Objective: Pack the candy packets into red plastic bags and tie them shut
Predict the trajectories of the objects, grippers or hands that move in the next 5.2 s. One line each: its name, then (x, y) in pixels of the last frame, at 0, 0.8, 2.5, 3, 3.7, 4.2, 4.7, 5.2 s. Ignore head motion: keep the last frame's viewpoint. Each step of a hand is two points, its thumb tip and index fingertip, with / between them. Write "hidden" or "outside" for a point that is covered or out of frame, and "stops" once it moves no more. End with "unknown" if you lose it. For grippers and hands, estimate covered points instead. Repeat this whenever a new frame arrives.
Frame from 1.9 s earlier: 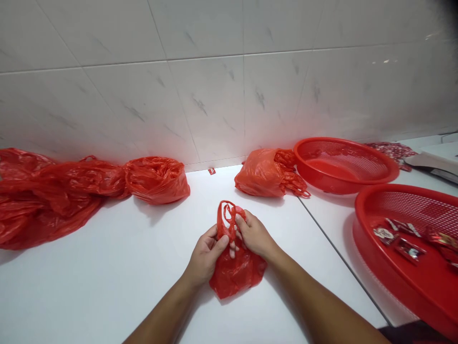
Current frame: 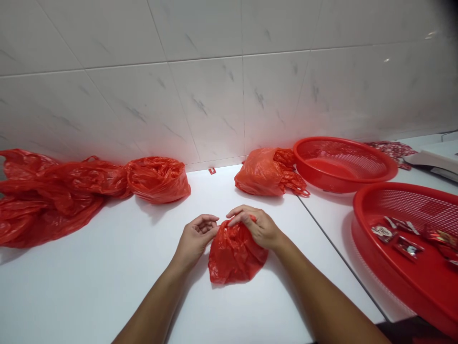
small filled red plastic bag: (235, 254) (231, 220) (225, 227) (223, 231) (181, 278) hidden hidden hidden
red plastic bag stuffed with spare bags: (158, 180) (158, 180) (158, 180) (158, 180) (158, 180) (158, 180) (158, 180) (159, 191)
left hand: (223, 228)/(219, 222) (195, 209)/(192, 212) unknown
right hand: (240, 212)/(230, 229) (265, 189)/(258, 205) (235, 234)/(239, 233) (230, 248)/(237, 243) (228, 251)/(224, 243) (228, 251)/(225, 246) (230, 231)/(230, 230) (238, 222)/(236, 221)

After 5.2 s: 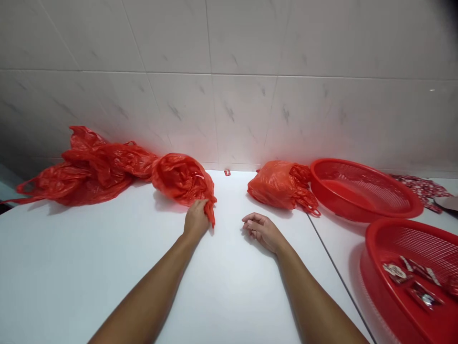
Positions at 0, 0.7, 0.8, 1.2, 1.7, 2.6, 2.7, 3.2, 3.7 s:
red plastic bag stuffed with spare bags: (182, 180) (204, 196) (205, 196) (208, 196) (206, 196) (190, 185) (183, 186) (166, 184) (162, 185)
thin red plastic bag: hidden (234, 234) (235, 237) (230, 241) (228, 247) (225, 222) (232, 216) (246, 207) (240, 206)
left hand: (208, 208)/(212, 200) (222, 211)/(224, 200) (229, 217)/(230, 203) (217, 209)/(220, 209) (216, 206)/(218, 207) (204, 198)/(205, 196) (200, 197)/(199, 195) (193, 196)/(191, 195) (195, 201)/(193, 202)
right hand: (247, 222)/(245, 222) (248, 213)/(248, 207) (249, 212)/(247, 209) (243, 219)/(259, 196) (228, 250)/(233, 214) (241, 230)/(253, 235) (255, 220)/(263, 222) (275, 201)/(274, 207) (248, 222)/(261, 202)

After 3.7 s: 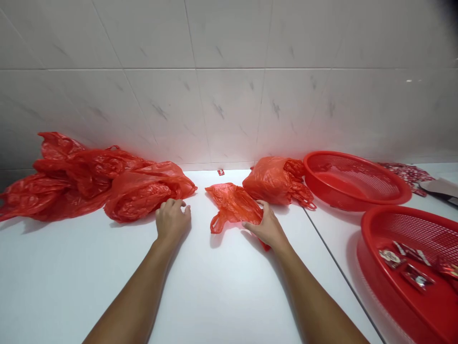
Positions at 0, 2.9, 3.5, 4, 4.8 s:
thin red plastic bag: (235, 207) (236, 221) (237, 226) (236, 233) (241, 228)
left hand: (187, 206)/(185, 207) (231, 233)/(225, 233) (226, 242)/(225, 237) (228, 245)/(222, 233) (235, 237)/(240, 222)
right hand: (245, 223)/(256, 202) (250, 217)/(247, 218) (242, 228)/(243, 228) (242, 252)/(242, 240) (244, 230)/(245, 207)

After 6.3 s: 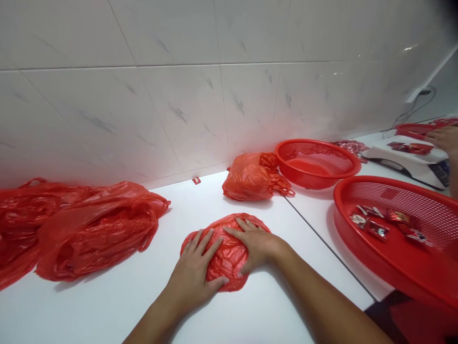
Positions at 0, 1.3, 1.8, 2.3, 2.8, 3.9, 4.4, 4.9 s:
thin red plastic bag: (226, 250) (229, 245) (229, 246) (233, 247) (226, 262) (224, 268) stops
bunch of red candy packets: (383, 224) hidden hidden hidden (237, 228) (229, 243) stops
left hand: (222, 277)/(221, 238) (218, 269)/(221, 236) (220, 270)/(222, 237) (220, 271)/(222, 237) (219, 266)/(216, 243) (213, 260)/(214, 250) (216, 255)/(219, 247) (210, 255)/(213, 240)

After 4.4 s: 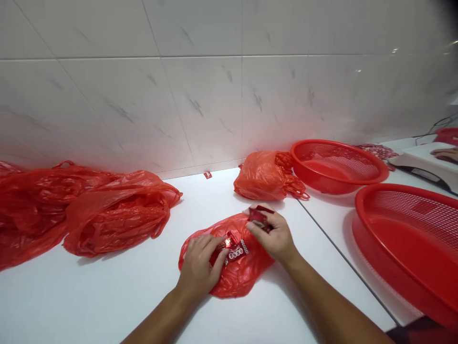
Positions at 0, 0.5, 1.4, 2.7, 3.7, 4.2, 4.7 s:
thin red plastic bag: (229, 258) (229, 260) (232, 257) (237, 255) (222, 260) (210, 262) (203, 264)
bunch of red candy packets: (240, 241) (237, 242) (239, 252) (236, 241) (237, 247) (220, 248) (218, 255)
left hand: (224, 249)/(228, 241) (218, 248)/(222, 234) (217, 258)/(228, 259) (218, 248)/(223, 243) (150, 247)/(152, 266) unknown
right hand: (246, 224)/(243, 217) (257, 220)/(242, 218) (237, 241)/(228, 230) (250, 226)/(252, 228) (271, 217)/(282, 225) (265, 251)/(275, 200) (245, 274)/(238, 235)

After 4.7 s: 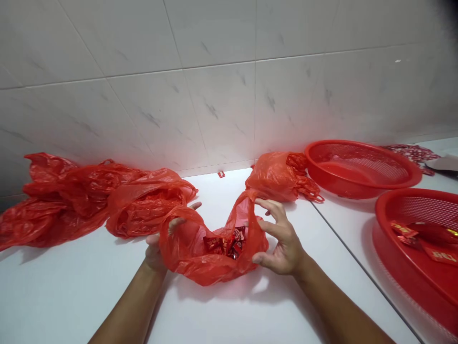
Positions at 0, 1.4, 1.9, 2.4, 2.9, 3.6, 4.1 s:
thin red plastic bag: (213, 250) (240, 221) (244, 256) (244, 249) (248, 246) (257, 230) (238, 235)
right hand: (249, 263)/(245, 228) (241, 181)/(243, 165) (223, 219)/(234, 230) (223, 202)/(244, 228) (229, 186)/(244, 209) (252, 181)/(247, 202) (254, 193)/(243, 187)

